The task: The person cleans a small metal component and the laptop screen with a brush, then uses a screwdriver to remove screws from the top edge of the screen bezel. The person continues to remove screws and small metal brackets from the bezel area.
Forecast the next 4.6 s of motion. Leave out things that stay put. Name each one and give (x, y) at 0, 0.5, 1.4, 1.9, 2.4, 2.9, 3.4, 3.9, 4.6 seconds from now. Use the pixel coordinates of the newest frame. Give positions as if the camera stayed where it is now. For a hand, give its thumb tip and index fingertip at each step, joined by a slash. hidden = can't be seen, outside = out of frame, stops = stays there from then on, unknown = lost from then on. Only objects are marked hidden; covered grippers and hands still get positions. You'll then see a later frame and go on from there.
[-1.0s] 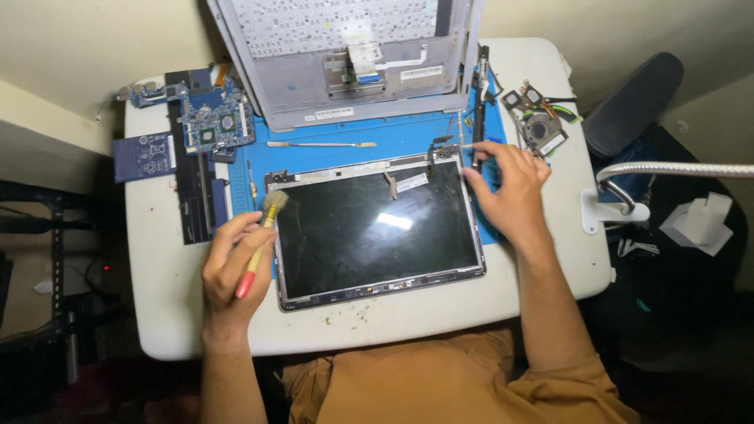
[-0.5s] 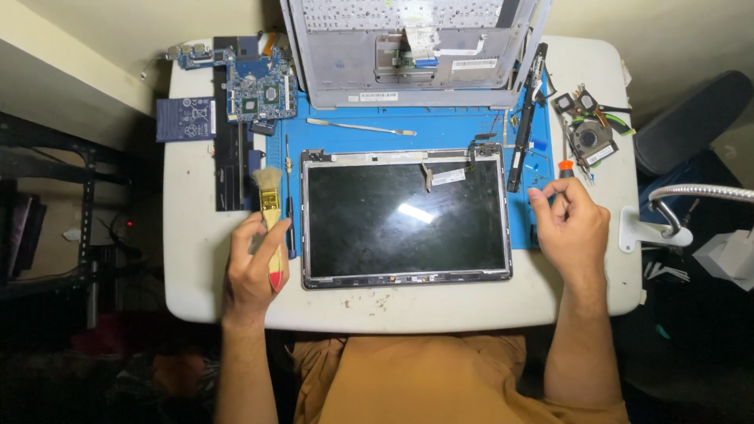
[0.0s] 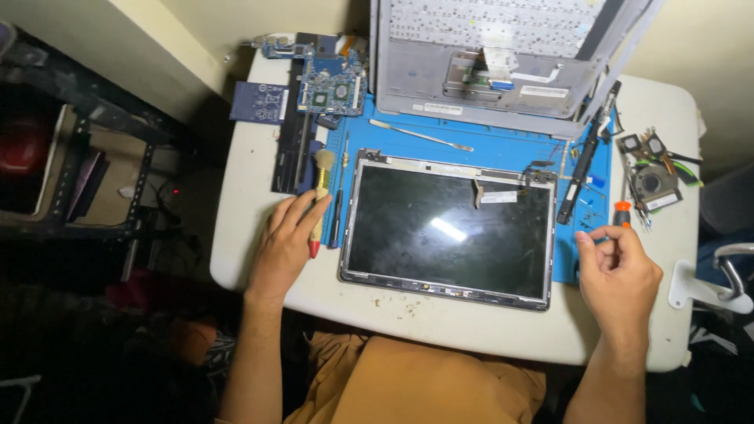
wooden paintbrush with red tip: (320, 201) (341, 194) stops
thin screwdriver with blue cap: (341, 194) (341, 194) (351, 179) (383, 196) (406, 215) (427, 216) (447, 227) (442, 226) (453, 230)
left hand: (297, 228)/(328, 197) (340, 222)/(328, 219) (323, 209)/(323, 205) (317, 173)/(337, 179) (347, 190)/(362, 198) (351, 198)/(369, 205) (369, 217)/(386, 222) (365, 213)/(382, 220) (408, 222)/(404, 222)
right hand: (585, 236)/(591, 243) (582, 234)/(590, 238) (601, 255)/(610, 257) (605, 245)/(608, 241) (597, 242)/(598, 242) (542, 248)/(546, 247) (507, 253)/(532, 255) (503, 252)/(529, 258) (505, 256)/(527, 243)

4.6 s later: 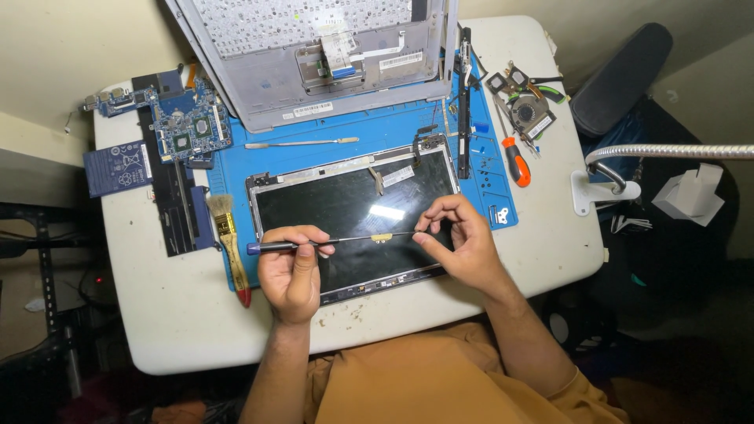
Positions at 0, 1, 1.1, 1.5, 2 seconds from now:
thin screwdriver with blue cap: (331, 241) (319, 202) (322, 181) (353, 133) (391, 116)
left hand: (303, 242)/(302, 242) (291, 204)/(287, 204) (295, 181)/(293, 182) (341, 128)/(338, 128) (395, 107)/(395, 107)
right hand: (412, 235)/(426, 216) (437, 187)/(452, 155) (434, 172)/(446, 138) (430, 170)/(436, 137) (428, 169)/(435, 138)

